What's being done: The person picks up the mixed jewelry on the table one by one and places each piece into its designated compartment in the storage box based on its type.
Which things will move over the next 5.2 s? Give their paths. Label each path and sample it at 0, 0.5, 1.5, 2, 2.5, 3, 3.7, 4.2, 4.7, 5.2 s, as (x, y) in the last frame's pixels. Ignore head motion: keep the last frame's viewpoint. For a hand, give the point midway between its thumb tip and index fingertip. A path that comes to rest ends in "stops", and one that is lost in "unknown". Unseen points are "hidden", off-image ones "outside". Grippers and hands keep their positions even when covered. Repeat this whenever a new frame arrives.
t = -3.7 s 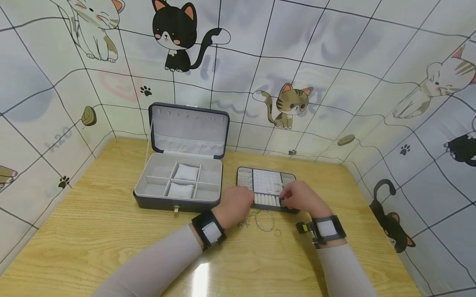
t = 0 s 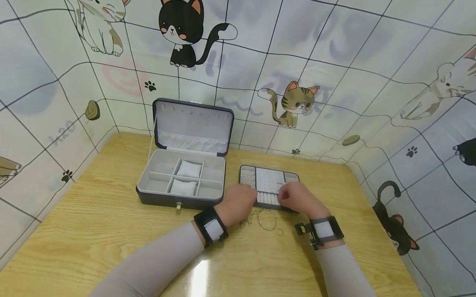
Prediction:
small thin silver ring: (280, 232) (280, 232) (280, 232) hidden hidden hidden hidden hidden hidden (268, 194)
right hand: (284, 202) (285, 208) (285, 223) (286, 227) (284, 227) (282, 225) (283, 219) (280, 211) (277, 205) (272, 198)

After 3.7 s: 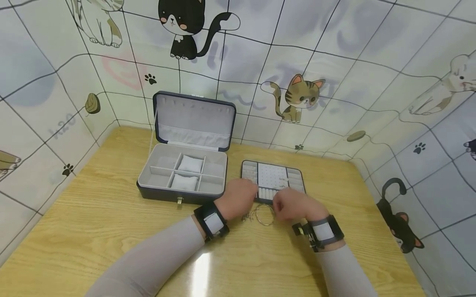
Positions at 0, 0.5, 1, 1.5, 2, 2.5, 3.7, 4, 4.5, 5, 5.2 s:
right hand: (285, 216) (282, 208) (279, 202) (274, 195) (268, 200) (268, 196) stops

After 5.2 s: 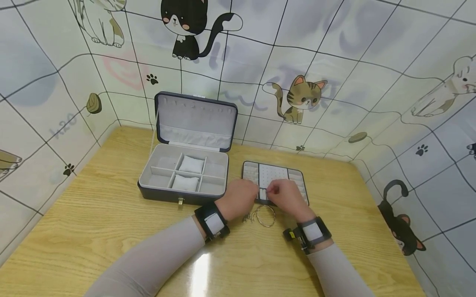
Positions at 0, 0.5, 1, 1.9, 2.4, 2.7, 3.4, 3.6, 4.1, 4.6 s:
right hand: (270, 195) (270, 196) (271, 196) (270, 195) (265, 199) (266, 199) (265, 222) (266, 224) stops

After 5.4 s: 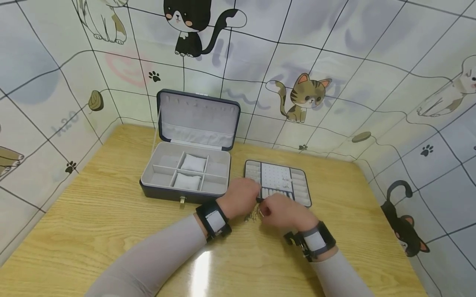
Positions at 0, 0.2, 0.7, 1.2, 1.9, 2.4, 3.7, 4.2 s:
silver bangle bracelet: (264, 213) (265, 210) (265, 207) (266, 200) (268, 190) (269, 183) (255, 178) (251, 177)
left hand: (256, 196) (256, 196) (255, 197) (256, 197) (258, 195) (261, 192) (256, 168) (252, 167)
right hand: (270, 219) (272, 216) (272, 206) (273, 195) (280, 181) (281, 176) (267, 182) (259, 188)

